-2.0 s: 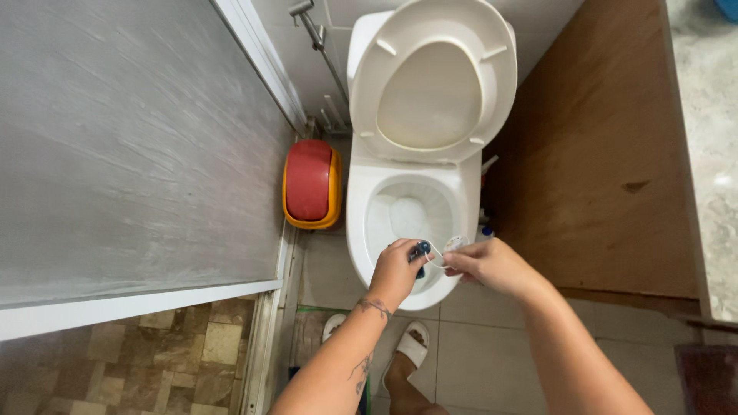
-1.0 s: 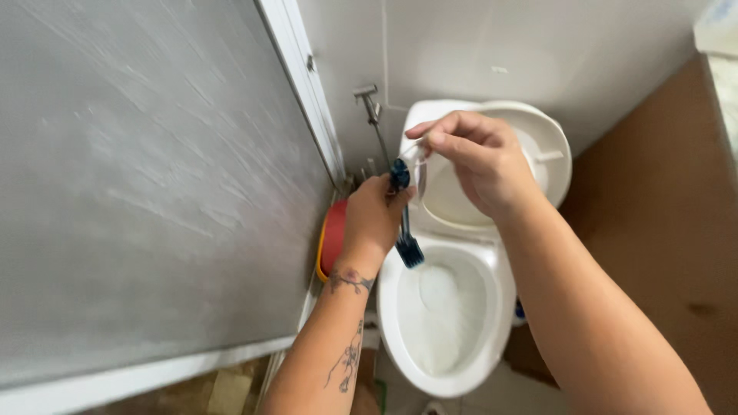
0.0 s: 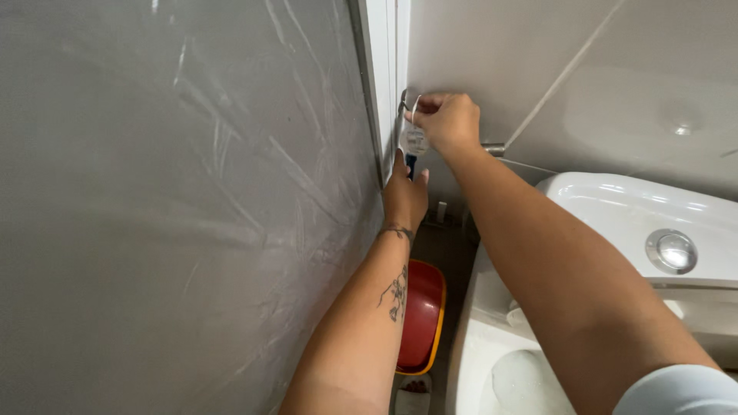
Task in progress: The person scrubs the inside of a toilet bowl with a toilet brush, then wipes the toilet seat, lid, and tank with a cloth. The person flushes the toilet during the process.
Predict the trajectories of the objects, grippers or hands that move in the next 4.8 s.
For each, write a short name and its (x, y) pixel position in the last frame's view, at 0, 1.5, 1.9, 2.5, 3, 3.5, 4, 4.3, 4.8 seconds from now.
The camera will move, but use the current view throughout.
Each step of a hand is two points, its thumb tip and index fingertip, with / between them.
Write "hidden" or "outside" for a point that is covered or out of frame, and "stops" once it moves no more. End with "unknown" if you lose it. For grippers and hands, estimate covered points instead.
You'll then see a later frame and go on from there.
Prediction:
dark blue toilet brush: (412, 173) (395, 163) stops
blue and green cloth: hidden outside outside outside outside outside outside (578, 385) outside
left hand: (426, 172)/(398, 149) outside outside outside outside outside outside outside outside
right hand: (408, 118)/(419, 104) outside unknown

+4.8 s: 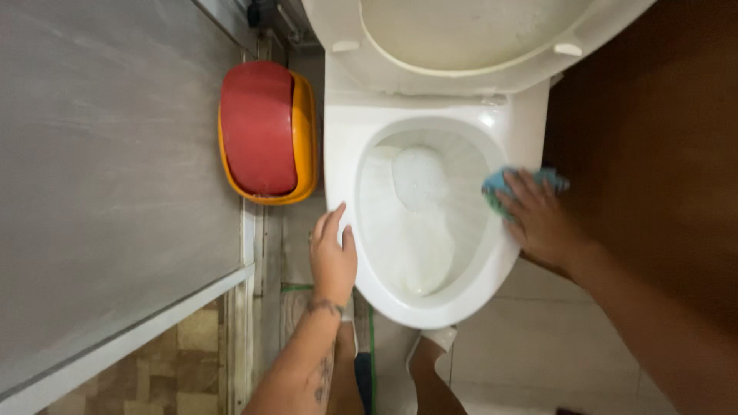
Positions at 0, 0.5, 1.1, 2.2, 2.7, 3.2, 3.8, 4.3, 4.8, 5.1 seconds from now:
blue and green cloth: (519, 187) (514, 203) (363, 247) (518, 104) outside outside outside outside (469, 88) (467, 87)
left hand: (346, 227)/(342, 206) (333, 248)/(334, 228) (311, 253)/(314, 234) (313, 15)/outside unknown
right hand: (506, 221)/(497, 187) (490, 224)/(487, 216) (362, 282)/(344, 255) (534, 113)/(530, 96) outside outside outside outside (459, 55)/(456, 52) (370, 38)/(357, 25)

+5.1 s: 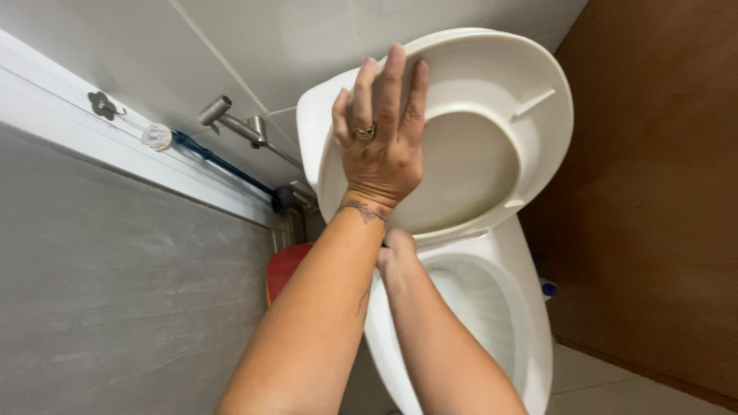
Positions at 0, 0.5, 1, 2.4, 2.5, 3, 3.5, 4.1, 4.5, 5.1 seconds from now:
blue and green cloth: (471, 231) (467, 234) (433, 230) (564, 405) outside outside (533, 376) (506, 263) (404, 254) (391, 274)
white toilet seat: (447, 152) (447, 152) (447, 152) (480, 346) (479, 361) (465, 340) stops
left hand: (405, 110)/(418, 64) (400, 112)/(420, 57) (417, 112)/(404, 64) outside outside outside outside/(403, 394) (398, 377)/(397, 357) (389, 365)/(390, 347) (373, 367)/(373, 349)
right hand: (388, 219)/(376, 212) (446, 213)/(446, 208) (424, 238)/(420, 227) (591, 400)/(554, 380) outside/(544, 414) outside (515, 407)/(525, 374) (495, 265)/(494, 255) (407, 266)/(407, 254) (388, 291)/(389, 286)

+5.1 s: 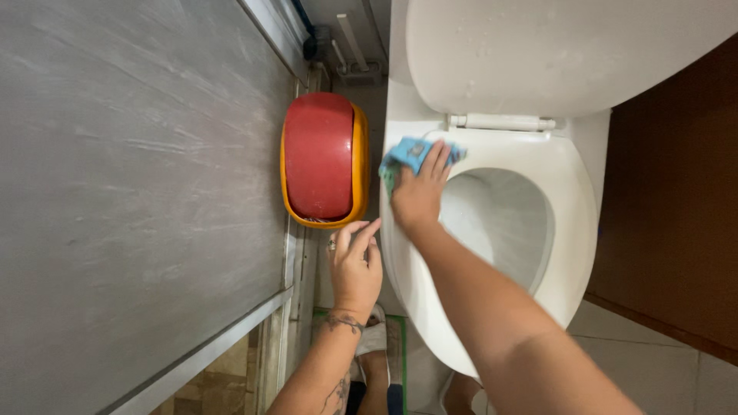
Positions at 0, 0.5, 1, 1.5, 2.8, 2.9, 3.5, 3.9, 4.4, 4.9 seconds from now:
blue and green cloth: (415, 157) (421, 306) (524, 321) (385, 224) (564, 187) (567, 219) (552, 165) (546, 264) (533, 128) (521, 122)
left hand: (373, 242)/(380, 221) (380, 268)/(390, 249) (396, 291)/(392, 265) (368, 280)/(358, 247) (407, 229)/(372, 204) (406, 228)/(370, 203) (404, 227)/(369, 199) (407, 223)/(370, 203) (408, 222)/(376, 203) (410, 221)/(378, 203)
right hand: (406, 175)/(408, 171) (424, 321)/(421, 310) (518, 342)/(531, 309) (388, 249)/(390, 208) (571, 197)/(586, 173) (572, 228)/(586, 206) (552, 176)/(584, 157) (544, 273)/(584, 256) (540, 136)/(555, 124) (533, 124)/(537, 113)

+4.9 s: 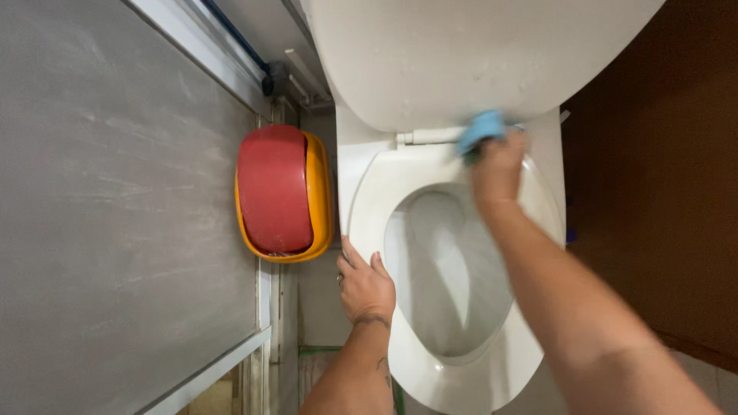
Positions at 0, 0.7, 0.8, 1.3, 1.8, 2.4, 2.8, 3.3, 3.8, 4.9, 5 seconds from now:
blue and green cloth: (482, 135) (435, 140) (404, 144) (472, 153) (482, 162) (406, 150) (535, 143) (534, 139) (520, 156) outside (420, 18)
right hand: (495, 135)/(496, 124) (441, 148)/(438, 147) (413, 155)/(410, 153) (483, 168)/(474, 161) (497, 176)/(488, 171) (414, 161)/(409, 156) (524, 170)/(528, 152) (502, 156)/(516, 160) (494, 198)/(490, 188) (414, 44)/(386, 20) (416, 54)/(371, 37)

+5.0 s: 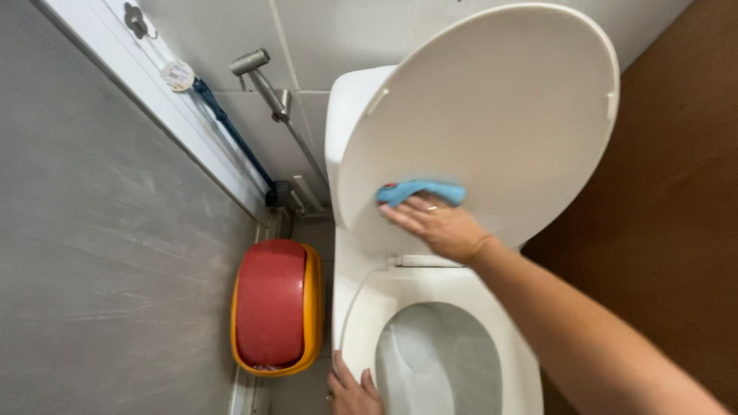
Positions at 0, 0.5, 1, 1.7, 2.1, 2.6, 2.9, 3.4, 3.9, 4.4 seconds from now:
blue and green cloth: (421, 193) (391, 204) (478, 88) (550, 113) (488, 215) (524, 229) (446, 252) (487, 262) (388, 268) (402, 242)
right hand: (417, 214)/(384, 201) (379, 245)/(356, 219) (436, 162)/(458, 114) (483, 181)/(513, 149) (479, 244)/(478, 232) (500, 212)/(540, 224) (443, 236)/(439, 241) (478, 290)/(489, 267) (381, 291)/(374, 273) (408, 263)/(394, 257)

